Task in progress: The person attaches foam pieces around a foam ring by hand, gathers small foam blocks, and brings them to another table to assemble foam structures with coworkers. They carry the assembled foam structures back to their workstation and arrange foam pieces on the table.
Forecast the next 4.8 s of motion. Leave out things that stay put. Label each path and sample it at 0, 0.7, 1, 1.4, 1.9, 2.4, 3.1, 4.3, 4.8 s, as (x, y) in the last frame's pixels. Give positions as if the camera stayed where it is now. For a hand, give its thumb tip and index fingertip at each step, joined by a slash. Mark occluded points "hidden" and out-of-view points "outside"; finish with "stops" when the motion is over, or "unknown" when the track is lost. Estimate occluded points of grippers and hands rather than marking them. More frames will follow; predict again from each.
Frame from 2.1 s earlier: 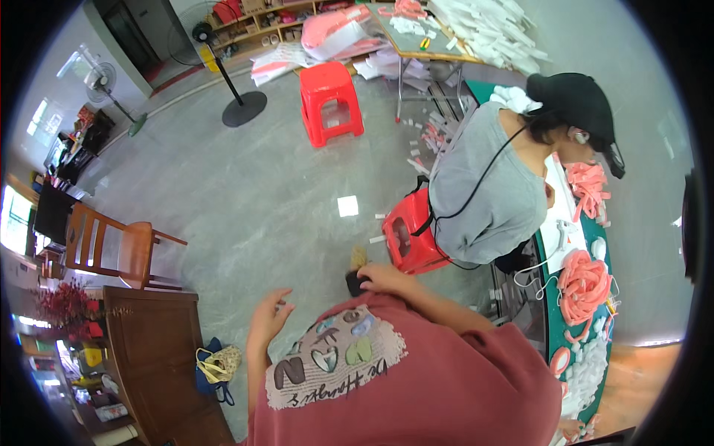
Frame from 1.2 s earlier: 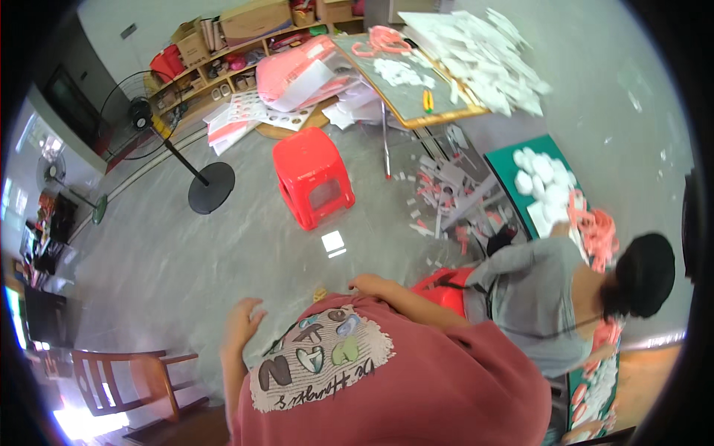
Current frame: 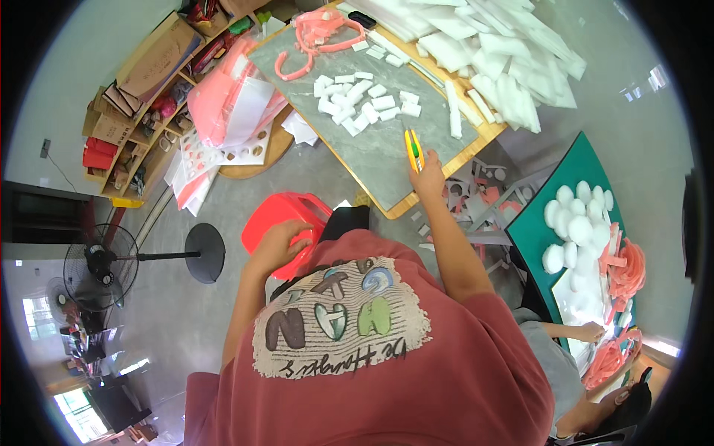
bunch of small white foam blocks: (357, 101) (357, 101) (356, 106) (360, 103) (358, 102) (363, 100) (363, 106) (371, 89) (370, 89)
left hand: (309, 244)/(311, 229) (320, 115)/(331, 79) (322, 121)/(343, 82) (334, 119)/(350, 80) (310, 123)/(337, 86) (330, 115)/(354, 76) (344, 130)/(363, 105) (350, 109)/(371, 74) (358, 103)/(383, 80)
right hand: (412, 169)/(430, 155) (420, 125)/(425, 103) (414, 133)/(424, 116) (354, 144)/(397, 109) (351, 148)/(386, 109) (357, 148)/(387, 111) (357, 131)/(372, 105) (358, 112)/(389, 78) (362, 111)/(386, 77)

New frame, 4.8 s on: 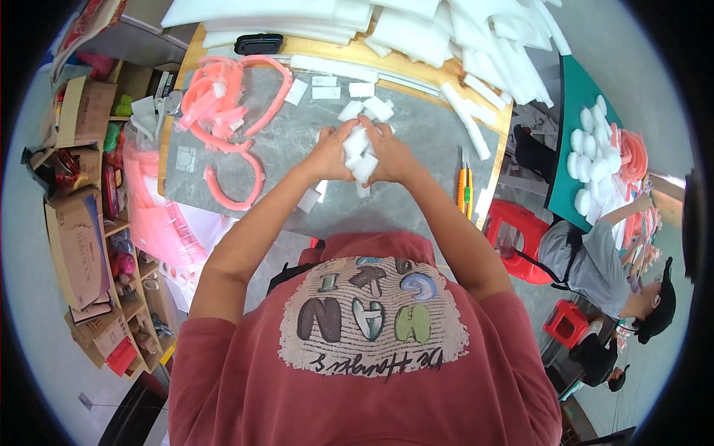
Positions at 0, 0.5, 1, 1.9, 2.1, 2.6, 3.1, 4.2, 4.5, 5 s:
bunch of small white foam blocks: (358, 151) (359, 148) (359, 145) (364, 151) (378, 140) (462, 187) (521, 317) (532, 380) (537, 382) (547, 389)
left hand: (358, 179)/(361, 123) (359, 170)/(360, 122) (360, 171)/(365, 123) (366, 177)/(366, 128) (378, 167)/(382, 116) (459, 219)/(478, 175) (507, 331)/(526, 315) (530, 379)/(531, 380) (535, 384)/(535, 384) (545, 390)/(547, 387)
right hand: (369, 185)/(363, 119) (367, 180)/(362, 117) (368, 185)/(364, 120) (366, 188)/(367, 126) (375, 185)/(385, 113) (441, 225)/(474, 166) (495, 332)/(530, 308) (527, 378)/(534, 381) (531, 378)/(537, 380) (543, 392)/(548, 388)

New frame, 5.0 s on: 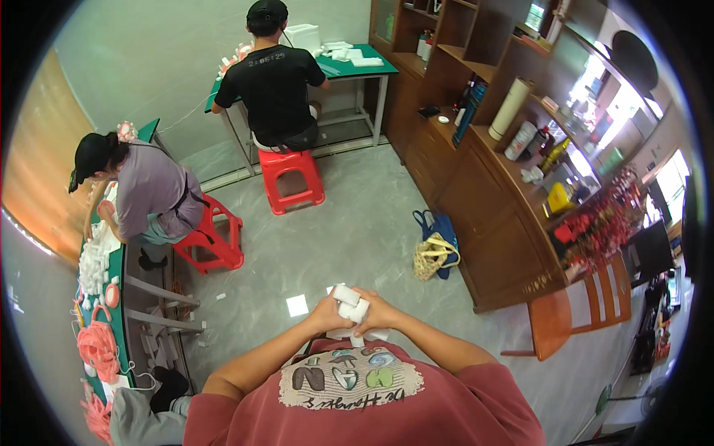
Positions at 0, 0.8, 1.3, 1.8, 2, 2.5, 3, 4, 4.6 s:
bunch of small white foam blocks: (351, 304) (380, 131) (373, 86) (339, 51) (320, 50) (301, 57) stops
left hand: (353, 324)/(350, 295) (378, 129)/(377, 119) (373, 85)/(367, 76) (343, 55)/(333, 48) (325, 52)/(315, 46) (305, 55)/(296, 51) (304, 47)/(300, 45) (347, 56)/(346, 59) (319, 49)/(318, 50)
right hand: (356, 336)/(352, 291) (378, 139)/(379, 122) (375, 90)/(368, 80) (344, 56)/(336, 49) (325, 53)/(317, 45) (305, 58)/(300, 53) (305, 54)/(300, 48) (334, 65)/(332, 67) (347, 61)/(345, 62)

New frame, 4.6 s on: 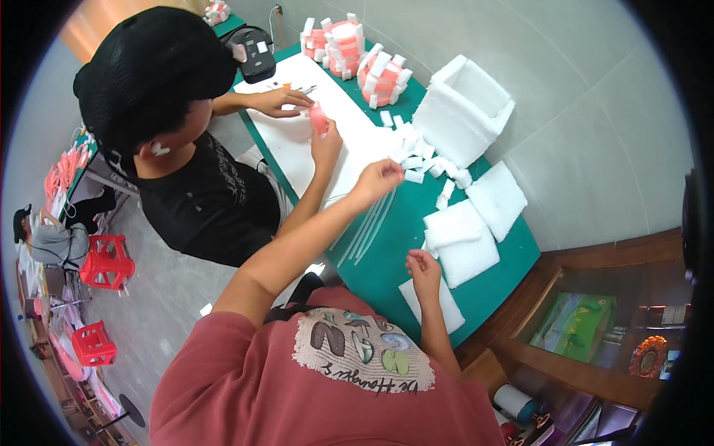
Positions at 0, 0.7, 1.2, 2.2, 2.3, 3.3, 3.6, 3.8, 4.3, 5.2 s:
stack of pink foam rings with white blocks: (383, 77) (383, 77) (388, 77) (387, 86) (389, 86) (393, 86) (384, 132) (377, 164) hidden hidden
left hand: (402, 178)/(402, 176) (382, 107)/(364, 106) (376, 105)/(368, 104) (345, 92)/(348, 98) (343, 90)/(351, 97) (366, 89)/(376, 93) (364, 135)/(377, 133) (357, 161)/(372, 161) unknown
right hand: (409, 258)/(409, 252) (421, 274)/(421, 270) (420, 264)/(420, 259) (421, 117)/(415, 119) (423, 109)/(416, 111) (423, 95)/(412, 92) (425, 131)/(415, 130) (427, 120)/(417, 122) (374, 76)/(379, 73) (362, 58)/(370, 54)

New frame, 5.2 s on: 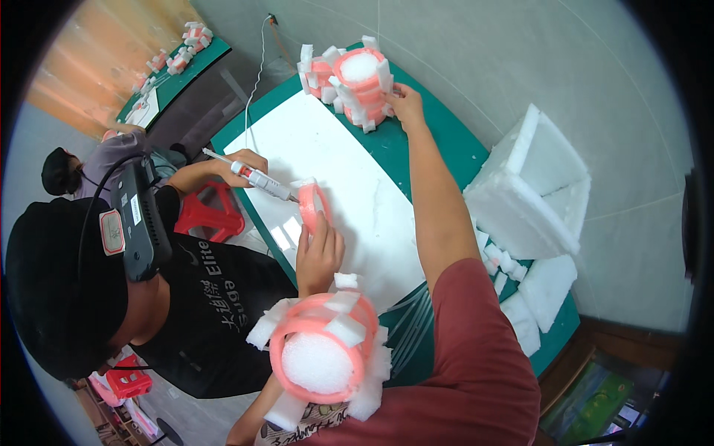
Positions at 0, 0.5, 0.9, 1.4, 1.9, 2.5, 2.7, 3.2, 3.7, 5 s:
stack of pink foam rings with white blocks: hidden hidden hidden (320, 416) (217, 424) (157, 434) (143, 430) (121, 425) (103, 407) (78, 356)
stack of pink foam rings with white blocks: (364, 87) (393, 84) (455, 208) (453, 408) outside (108, 410) (96, 402) (86, 396) (75, 378) (66, 338)
right hand: (380, 94)/(389, 85) (417, 99)/(422, 90) (482, 205)/(482, 181) (513, 397)/(530, 345) outside/(245, 443) (115, 394)/(112, 384) (100, 387)/(99, 381) (88, 384)/(87, 382) (78, 369)/(77, 367) (70, 334)/(70, 331)

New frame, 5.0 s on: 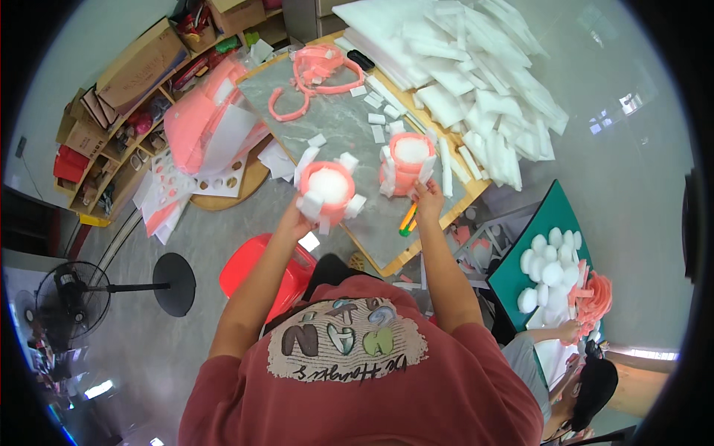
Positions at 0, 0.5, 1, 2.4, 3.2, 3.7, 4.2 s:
stack of pink foam rings with white blocks: (327, 190) (363, 133) (352, 132) (370, 109) stops
stack of pink foam rings with white blocks: (407, 162) (417, 125) stops
pink foam ring with white blocks: hidden hidden hidden (337, 127) (336, 113) stops
left hand: (303, 189)/(317, 189) (349, 119)/(357, 125) (343, 94)/(348, 106) (328, 109)/(330, 119) (326, 92)/(336, 84) (337, 86)/(351, 77) (332, 52)/(340, 44)
right hand: (415, 182)/(420, 178) (427, 150)/(437, 151) (483, 162)/(487, 160) (351, 139)/(357, 141) unknown

